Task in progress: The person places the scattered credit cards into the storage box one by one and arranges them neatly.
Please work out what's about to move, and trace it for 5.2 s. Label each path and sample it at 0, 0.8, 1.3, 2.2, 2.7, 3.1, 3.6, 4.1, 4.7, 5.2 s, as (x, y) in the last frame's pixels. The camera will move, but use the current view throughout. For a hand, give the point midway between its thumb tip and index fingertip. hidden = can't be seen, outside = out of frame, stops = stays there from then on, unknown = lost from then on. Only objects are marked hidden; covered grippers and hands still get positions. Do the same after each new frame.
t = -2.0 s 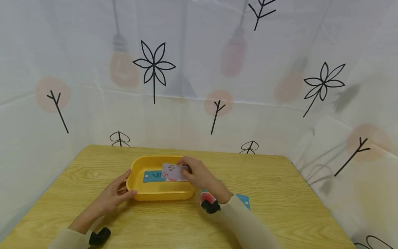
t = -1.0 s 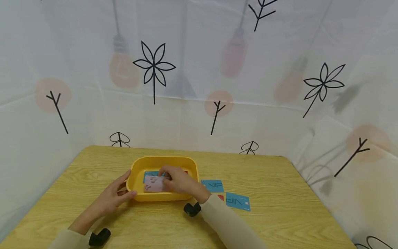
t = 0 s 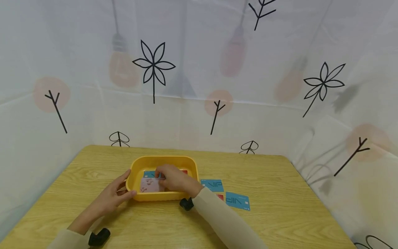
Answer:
right hand: (161, 182) (161, 185) (161, 183) (178, 177) (194, 175) (206, 174) (217, 177) (220, 183) (222, 186) (224, 187)

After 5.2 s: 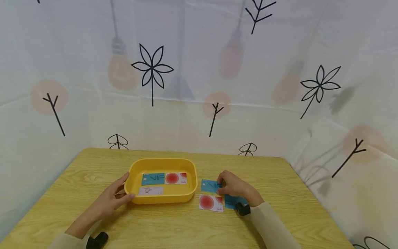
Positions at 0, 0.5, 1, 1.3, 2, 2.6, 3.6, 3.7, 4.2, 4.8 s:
blue VIP card: (212, 186) (212, 185) (212, 184) (213, 182) (213, 178) (210, 171) (193, 168) (190, 169) (181, 173) (176, 183)
right hand: (223, 189) (223, 187) (221, 185) (222, 182) (222, 176) (220, 169) (204, 167) (201, 167) (191, 171) (184, 180)

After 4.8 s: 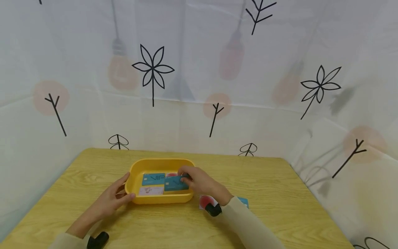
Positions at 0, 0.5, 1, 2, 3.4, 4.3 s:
right hand: (185, 180) (182, 180) (184, 181) (185, 184) (196, 179) (227, 185)

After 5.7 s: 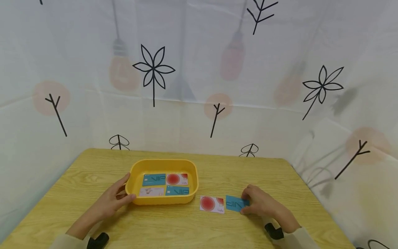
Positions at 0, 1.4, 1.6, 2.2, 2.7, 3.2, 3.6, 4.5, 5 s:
blue VIP card: (237, 204) (238, 199) (238, 197) (229, 187) (211, 175) (190, 169) (178, 167) (160, 166) (158, 166)
right hand: (247, 208) (246, 202) (245, 200) (236, 190) (219, 177) (197, 172) (185, 168) (167, 168) (163, 168)

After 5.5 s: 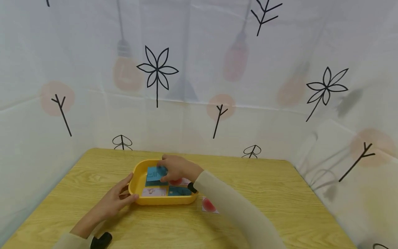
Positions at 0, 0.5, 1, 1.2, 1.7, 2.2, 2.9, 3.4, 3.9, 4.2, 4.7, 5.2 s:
card with red circle: (210, 206) (210, 206) (210, 206) (210, 206) (210, 206) (210, 206) (210, 206) (210, 206) (210, 206) (210, 206) (217, 206) (219, 204)
right hand: (163, 175) (163, 179) (163, 180) (163, 181) (164, 182) (170, 170) (195, 169) (212, 178) (220, 190) (222, 198) (225, 205) (228, 206)

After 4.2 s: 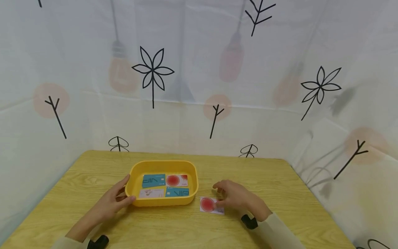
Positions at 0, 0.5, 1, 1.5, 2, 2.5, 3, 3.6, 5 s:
right hand: (219, 197) (222, 205) (226, 205) (224, 205) (224, 202) (222, 203) (218, 203) (221, 205) (224, 202)

